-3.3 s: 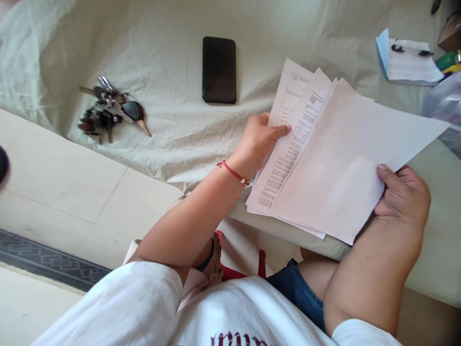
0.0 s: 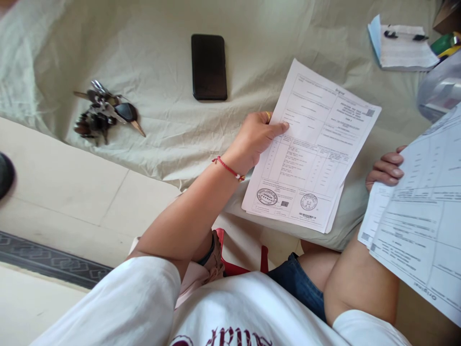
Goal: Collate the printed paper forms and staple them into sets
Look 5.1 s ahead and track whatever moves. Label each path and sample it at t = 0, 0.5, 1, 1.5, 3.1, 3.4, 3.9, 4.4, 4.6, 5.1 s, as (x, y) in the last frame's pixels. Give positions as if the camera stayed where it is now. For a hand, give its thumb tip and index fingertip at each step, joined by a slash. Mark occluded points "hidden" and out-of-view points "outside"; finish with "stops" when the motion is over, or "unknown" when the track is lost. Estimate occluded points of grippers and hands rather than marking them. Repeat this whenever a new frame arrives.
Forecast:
stack of printed paper forms: (311, 149) (310, 149) (311, 149) (311, 149) (309, 148) (309, 149) (309, 148) (307, 146) (305, 146) (285, 147)
loose printed paper sheets: hidden hidden (420, 213) (419, 211) (419, 211) (419, 212) (418, 212) (381, 150) (381, 146) (348, 132)
left hand: (297, 124)/(286, 121) (296, 124)/(284, 123) (295, 124)/(286, 120) (295, 124)/(287, 120) (296, 126)/(286, 120) (296, 127)/(286, 121) (295, 127)/(287, 120) (295, 125)/(285, 120) (294, 127)/(285, 121) (288, 114)/(283, 127)

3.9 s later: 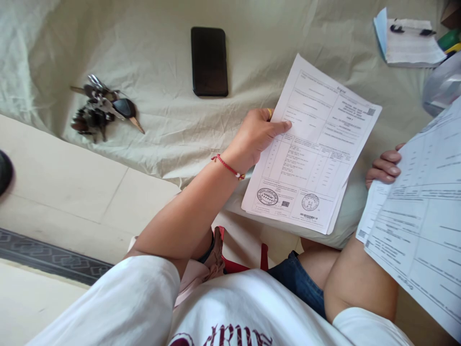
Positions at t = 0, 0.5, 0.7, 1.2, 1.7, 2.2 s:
stack of printed paper forms: (311, 146) (309, 144) (307, 144) (287, 144) stops
loose printed paper sheets: (421, 211) (385, 149) (384, 144) (351, 130) (345, 140) (345, 143)
left hand: (298, 124)/(289, 117) (298, 123)/(287, 117) (296, 124)/(287, 118) (291, 111)/(285, 124) (301, 117)/(291, 126) (296, 124)/(290, 128)
right hand: (390, 146)/(397, 148) (379, 156)/(400, 139) (377, 154)/(396, 136) (374, 156)/(390, 136) (371, 155)/(384, 138) (373, 156)/(387, 141)

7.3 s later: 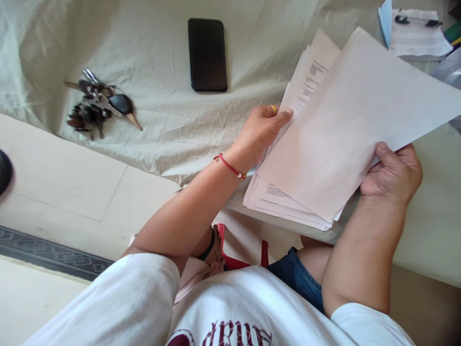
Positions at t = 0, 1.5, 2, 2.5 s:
stack of printed paper forms: (292, 149) (297, 156) (319, 154) (325, 140)
loose printed paper sheets: (349, 120) (341, 142) hidden hidden
left hand: (291, 112)/(294, 123) (287, 120)/(286, 129) (287, 107)/(277, 112) (295, 124)/(293, 126)
right hand: (374, 150)/(390, 130) (387, 142)/(391, 163) (372, 145)/(380, 166) (379, 142)/(379, 136)

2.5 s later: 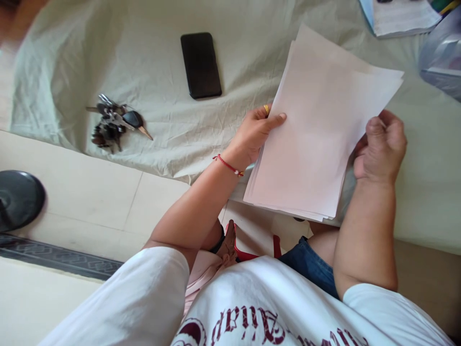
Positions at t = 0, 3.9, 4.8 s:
stack of printed paper forms: (317, 125) (454, 41) (423, 33)
left hand: (287, 114)/(286, 117) (313, 147)/(301, 101) (307, 140)/(297, 124)
right hand: (369, 120)/(372, 116) outside (351, 135)/(366, 115)

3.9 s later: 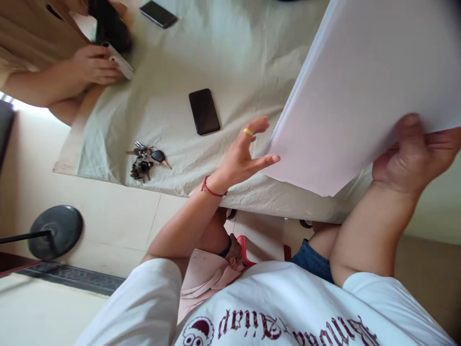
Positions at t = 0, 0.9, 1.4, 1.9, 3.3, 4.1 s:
stack of printed paper forms: (360, 86) (339, 85) (332, 70) (321, 77) (301, 185) (289, 195)
left hand: (282, 164)/(273, 132) (280, 158)/(275, 146) (277, 144)/(273, 138) (274, 138)/(274, 140) (271, 144)/(271, 151) (277, 147)/(272, 158)
right hand: (403, 132)/(404, 114) (317, 149)/(330, 131) (316, 145)/(330, 122) (328, 142)/(327, 137) (329, 157)/(324, 161) (324, 158)/(319, 153)

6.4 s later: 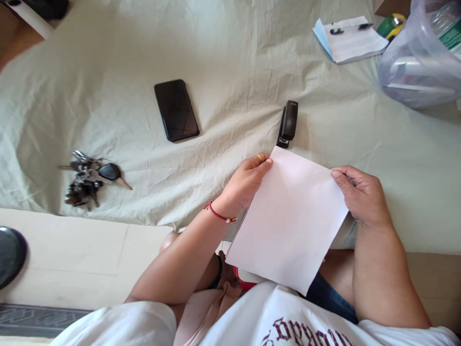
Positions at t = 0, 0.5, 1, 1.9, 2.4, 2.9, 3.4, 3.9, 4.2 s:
stack of printed paper forms: (290, 218) (289, 218) (289, 224) (289, 225) (288, 226) (287, 228) (286, 228) (283, 230) (282, 231)
black stapler: (288, 124) (288, 124) (288, 124) (288, 124) (286, 133) (287, 137) (284, 140) (280, 144) (281, 144)
left hand: (276, 158)/(275, 166) (280, 162)/(276, 168) (269, 163)/(272, 170) (266, 166)/(265, 170) stops
right hand: (330, 171)/(327, 176) (330, 170)/(327, 176) (324, 171)/(321, 178) (313, 138)/(301, 116) (291, 148)/(271, 136) (291, 153)/(269, 142) (279, 121)/(269, 107) (254, 122)/(255, 114) (255, 124)/(256, 115)

